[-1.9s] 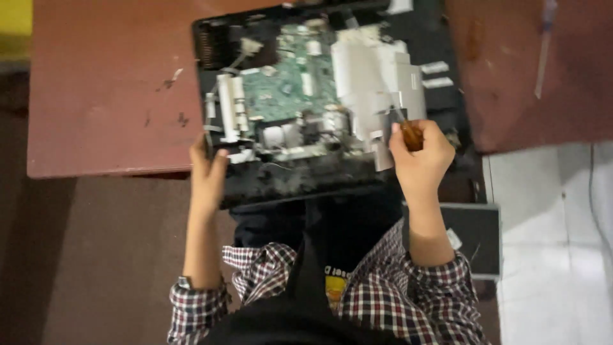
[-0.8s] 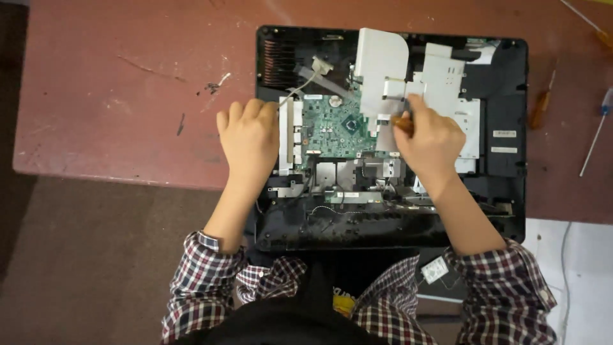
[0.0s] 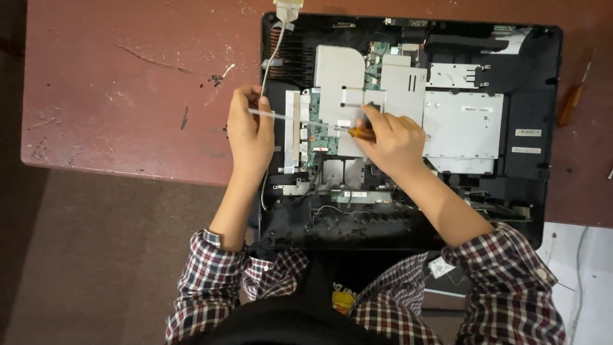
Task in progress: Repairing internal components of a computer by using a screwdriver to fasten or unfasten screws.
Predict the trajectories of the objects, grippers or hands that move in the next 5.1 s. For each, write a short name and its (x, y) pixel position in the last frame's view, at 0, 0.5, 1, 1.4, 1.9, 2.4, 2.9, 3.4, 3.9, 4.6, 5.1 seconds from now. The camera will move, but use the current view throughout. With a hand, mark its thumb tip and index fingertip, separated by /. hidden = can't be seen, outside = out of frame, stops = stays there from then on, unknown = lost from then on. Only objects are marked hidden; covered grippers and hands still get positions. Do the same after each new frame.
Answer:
long orange-handled screwdriver: (351, 130) (348, 130) (360, 118) (359, 103) (362, 104) (358, 105) (360, 106) (471, 105) (481, 160) (452, 67) (448, 75)
grey display cable with connector: (274, 52) (273, 52) (273, 52) (272, 52) (274, 52) (274, 52) (275, 55) (287, 72) stops
left hand: (258, 100)/(260, 94) (258, 99)/(262, 94) (260, 101)/(263, 96) (262, 100)/(265, 95) (261, 101)/(265, 96) (260, 100)/(264, 94) (259, 100)/(265, 95) (276, 105)/(263, 85) (353, 135)/(371, 110) (349, 140)/(368, 116) (348, 132)/(365, 113)
right hand: (361, 120)/(363, 110) (354, 124)/(358, 112) (355, 140)/(367, 92) (368, 138)/(366, 101) (369, 136)/(369, 101) (363, 136)/(363, 102) (363, 136)/(362, 103) (492, 161)/(499, 124) (532, 181)/(518, 151) (496, 61)/(480, 49) (507, 89)/(530, 50)

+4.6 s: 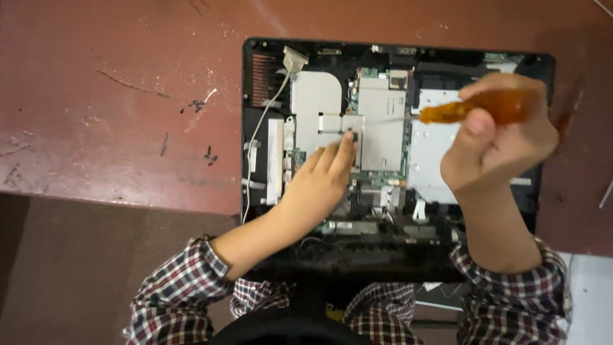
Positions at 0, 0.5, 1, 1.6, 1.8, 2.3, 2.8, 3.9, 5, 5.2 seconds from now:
long orange-handled screwdriver: (436, 115) (435, 115) (429, 113) (411, 116) (416, 101) (410, 129) (412, 128) (409, 140) (423, 148) (420, 136)
left hand: (335, 167)/(354, 145) (334, 160)/(352, 142) (334, 163)/(352, 142) (330, 163)/(353, 143) (329, 162)/(353, 142) (327, 163)/(353, 143) (326, 175)/(356, 143) (393, 156)/(397, 126) (405, 157)/(420, 146) (400, 142)/(426, 110)
right hand: (480, 119)/(466, 95) (493, 142)/(519, 95) (479, 123)/(485, 90) (460, 130)/(479, 123) (519, 112)/(487, 105) (456, 158)/(439, 125) (407, 175)/(471, 139) (370, 147)/(467, 158) (392, 179)/(443, 129) (414, 141)/(433, 117)

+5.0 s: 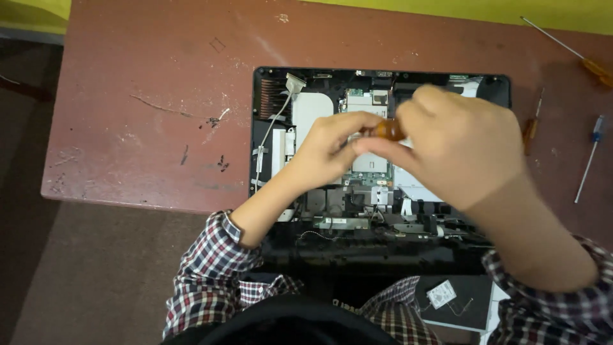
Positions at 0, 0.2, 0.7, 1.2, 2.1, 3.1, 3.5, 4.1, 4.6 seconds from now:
long orange-handled screwdriver: (385, 129) (380, 119) (378, 108) (367, 118) (368, 120) (385, 113) (381, 113) (377, 128) (412, 167)
left hand: (373, 138)/(385, 130) (367, 125)/(386, 102) (368, 123)/(373, 94) (364, 116)/(383, 99) (362, 120)/(374, 126) (361, 130)/(373, 116) (360, 122)/(372, 109) (358, 138)/(371, 121) (340, 135)/(343, 127)
right hand: (362, 152)/(398, 114) (375, 121)/(386, 102) (364, 116)/(409, 106) (342, 130)/(379, 109) (413, 112)/(381, 110) (345, 112)/(418, 127) (350, 120)/(411, 114) (378, 103)/(420, 129) (452, 158)/(443, 152)

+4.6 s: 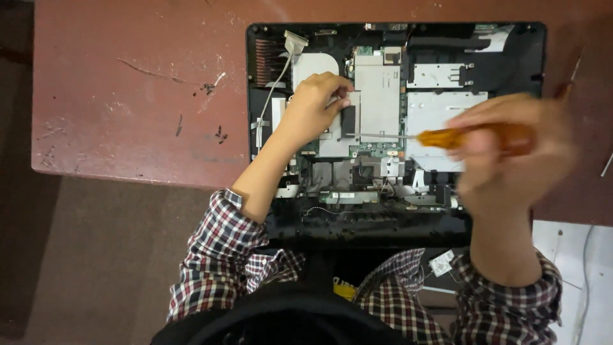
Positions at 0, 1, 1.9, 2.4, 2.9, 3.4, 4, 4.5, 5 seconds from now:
long orange-handled screwdriver: (433, 138) (402, 125) (363, 130) (381, 135) (375, 141) (375, 148) (369, 146) (365, 142) (381, 143)
left hand: (347, 102)/(350, 93) (345, 102)/(351, 94) (346, 101)/(350, 94) (374, 144)/(372, 128) (365, 147)/(368, 146) (366, 166)/(372, 144) (368, 157)/(371, 150) (371, 145)/(370, 139) (391, 177)/(381, 136)
right hand: (485, 126)/(471, 120) (419, 113)/(438, 90) (409, 116)/(380, 112) (374, 136)/(419, 130) (349, 160)/(391, 105) (381, 150)/(395, 117) (386, 160)/(385, 118) (355, 121)/(435, 148) (374, 110)/(437, 141)

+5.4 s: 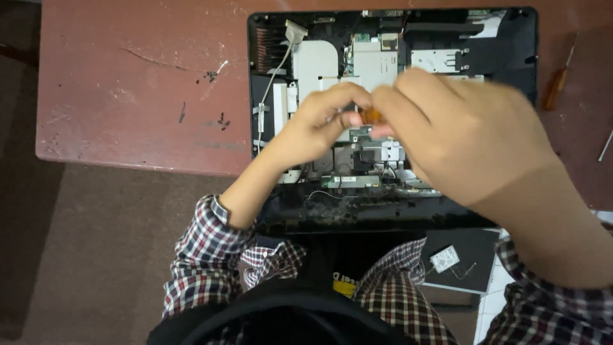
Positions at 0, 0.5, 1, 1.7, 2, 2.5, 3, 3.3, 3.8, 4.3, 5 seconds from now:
long orange-handled screwdriver: (371, 115) (362, 103) (356, 102) (409, 120) (409, 109) (404, 106) (404, 102) (405, 94) (404, 98) stops
left hand: (363, 116)/(376, 114) (371, 106)/(373, 106) (362, 106)/(379, 98) (388, 126)/(413, 107) (397, 118)/(414, 94) (390, 113)/(409, 93) (391, 112)/(408, 89) (391, 101)/(410, 81) (392, 106)/(408, 85) stops
right hand: (381, 108)/(394, 109) (428, 115)/(364, 87) (340, 94)/(394, 70) (437, 112)/(447, 73) (432, 106)/(437, 91) (429, 94)/(432, 87) (434, 93)/(431, 83) (434, 77)/(433, 70) (426, 85)/(430, 77) (429, 84)/(430, 75) (427, 89)/(429, 72)

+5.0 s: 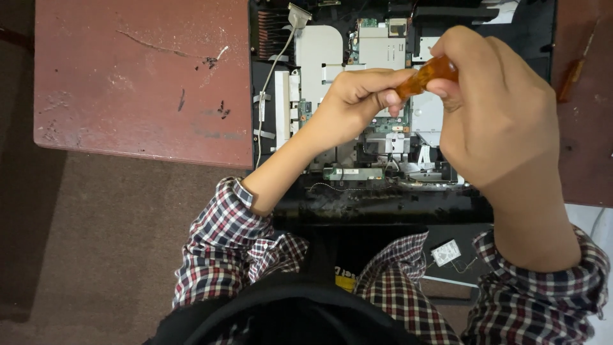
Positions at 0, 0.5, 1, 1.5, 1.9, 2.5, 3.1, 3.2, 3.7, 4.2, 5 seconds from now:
long orange-handled screwdriver: (410, 86) (414, 88) (426, 92) (397, 103) (411, 95) (401, 92) (419, 88) (420, 94) (418, 92) (422, 85) (419, 78)
left hand: (397, 95)/(414, 75) (405, 101)/(419, 73) (413, 106)/(415, 94) (399, 108)/(404, 89) (404, 96)/(394, 120) (409, 102)/(415, 113) (401, 94)/(417, 67) (394, 99)/(411, 95) (412, 110)/(438, 73) (395, 101)/(406, 59) outside
right hand: (439, 77)/(441, 58) (458, 74)/(434, 67) (391, 93)/(474, 109) (383, 92)/(442, 102) (449, 87)/(447, 92) (386, 67)/(459, 102) (386, 93)/(479, 105) (376, 86)/(474, 122) (402, 79)/(478, 100) (408, 88)/(479, 90) (474, 54)/outside

